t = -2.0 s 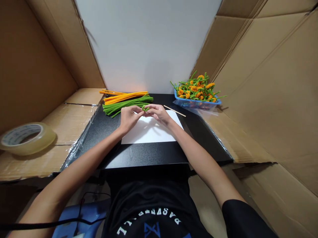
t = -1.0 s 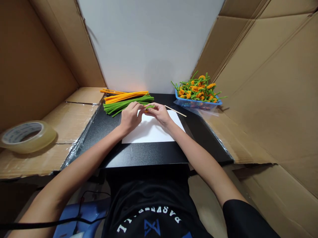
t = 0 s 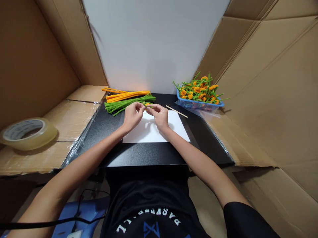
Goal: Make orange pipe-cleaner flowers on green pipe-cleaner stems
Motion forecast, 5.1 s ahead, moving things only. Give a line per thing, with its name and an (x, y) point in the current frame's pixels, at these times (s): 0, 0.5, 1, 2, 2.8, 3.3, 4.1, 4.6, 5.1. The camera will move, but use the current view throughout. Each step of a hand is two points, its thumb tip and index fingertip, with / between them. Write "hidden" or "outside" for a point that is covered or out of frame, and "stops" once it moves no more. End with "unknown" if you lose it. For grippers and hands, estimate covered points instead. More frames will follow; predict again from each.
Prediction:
orange pipe-cleaner flower with green stem: (146, 104) (146, 107) (148, 109) (149, 106) (147, 111) (147, 108) (144, 111) (145, 114) (144, 114)
left hand: (145, 107)/(144, 110) (145, 108)/(145, 106) (147, 108)/(144, 106) (149, 111)/(147, 105) (145, 118)/(146, 120) (146, 114)/(148, 113) (142, 115)/(145, 112) (147, 117)/(145, 114) (146, 106)/(141, 114)
right hand: (146, 107)/(147, 106) (146, 108)/(147, 108) (147, 107)/(148, 106) (147, 107)/(147, 108) (144, 113)/(144, 115) (150, 104)/(148, 105) (145, 112)/(145, 111) (147, 115)/(146, 116) (143, 117)/(143, 116)

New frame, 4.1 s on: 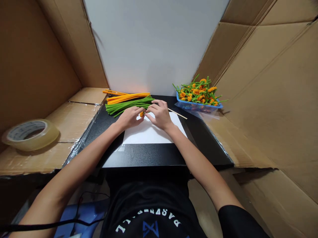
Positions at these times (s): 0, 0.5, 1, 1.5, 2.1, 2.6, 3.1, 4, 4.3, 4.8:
left hand: (142, 117)/(145, 113) (147, 119)/(145, 115) (146, 107)/(140, 116) (149, 110)/(144, 119) (140, 100)/(140, 118) (143, 104)/(143, 117) (143, 103)/(143, 120) (139, 99)/(139, 118) (139, 102)/(143, 120) (134, 97)/(138, 117)
right hand: (145, 114)/(145, 113) (146, 117)/(146, 117) (143, 119)/(143, 118) (145, 118)/(145, 119) (141, 120)/(143, 120) (144, 119)/(144, 121) (144, 120)/(148, 124) stops

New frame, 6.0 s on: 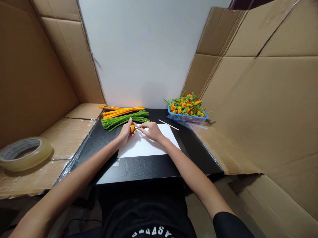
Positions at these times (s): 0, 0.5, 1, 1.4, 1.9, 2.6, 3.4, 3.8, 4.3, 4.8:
orange pipe-cleaner flower with green stem: (136, 128) (137, 125) (137, 126) (139, 126) (139, 127) (141, 126) (175, 106) (190, 97) hidden hidden
left hand: (133, 115)/(137, 126) (141, 127)/(139, 124) (138, 128)/(139, 127) (141, 126)/(138, 124) (142, 127)/(138, 126) (138, 123)/(135, 123) (123, 120)/(123, 118) (123, 121)/(123, 119) (123, 119)/(123, 119) (126, 122)/(120, 118)
right hand: (139, 129)/(137, 129) (143, 125)/(139, 125) (142, 125)/(141, 125) (145, 126)/(142, 126) (141, 128)/(142, 129) (146, 129)/(143, 128) unknown

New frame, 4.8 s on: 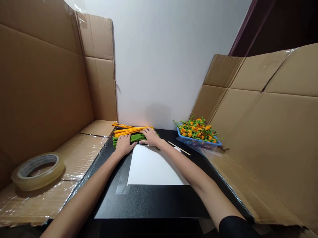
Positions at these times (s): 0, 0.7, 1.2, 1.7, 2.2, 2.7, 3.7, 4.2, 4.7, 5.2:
orange pipe cleaner: hidden hidden hidden hidden (126, 124) (125, 111) (139, 182) (136, 172) (134, 175) (134, 176)
orange pipe cleaner: hidden hidden hidden hidden (127, 126) (128, 113) (151, 183) (165, 166) (178, 178) (178, 179)
left hand: (136, 142)/(131, 136) (134, 142)/(128, 138) (136, 142)/(130, 138) (135, 140)/(130, 138) (135, 139)/(130, 139) (127, 126)/(128, 126) (158, 147)/(158, 155) (154, 147)/(156, 147) (154, 146)/(153, 146) (157, 147)/(154, 147)
right hand: (139, 141)/(140, 133) (146, 140)/(143, 135) (141, 130)/(140, 128) (141, 129)/(140, 129) (141, 125)/(140, 124) (137, 125)/(136, 124) (155, 145)/(157, 146) (166, 140)/(166, 139) (158, 150)/(156, 145) (157, 147)/(156, 145)

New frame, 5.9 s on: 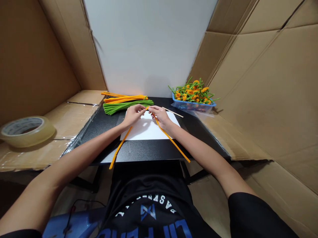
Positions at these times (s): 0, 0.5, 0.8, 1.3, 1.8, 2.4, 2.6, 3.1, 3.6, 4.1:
orange pipe cleaner: (126, 136) (125, 138) (125, 139) (126, 138) (126, 139) (124, 140) (124, 139) (125, 138) (122, 137) (108, 143)
orange pipe cleaner: (169, 137) (169, 137) (168, 137) (168, 140) (163, 141) (163, 140) (165, 137) (170, 137) (173, 134) (175, 136)
right hand: (147, 109)/(148, 108) (147, 109)/(147, 110) (147, 108)/(148, 111) (148, 111)/(147, 111) (147, 105)/(149, 110) (144, 112)/(148, 114) (145, 111)/(148, 113) (145, 110)/(148, 112) (146, 113)/(148, 113) (147, 116)/(149, 115)

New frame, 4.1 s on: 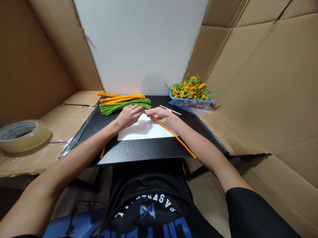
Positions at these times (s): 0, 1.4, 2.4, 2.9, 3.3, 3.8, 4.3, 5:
orange pipe cleaner: (106, 143) (101, 151) (116, 119) (114, 116) (116, 114) (117, 117) (114, 115) (112, 114)
orange pipe cleaner: (173, 134) (172, 133) (168, 113) (162, 117) (163, 118) (166, 117) (164, 122) (163, 119)
right hand: (144, 115)/(146, 114) (146, 113)/(146, 115) (145, 112)/(145, 114) (146, 115)/(145, 119) (146, 117)/(145, 120) (147, 117)/(148, 120) (146, 117)/(147, 118) (145, 114)/(146, 114)

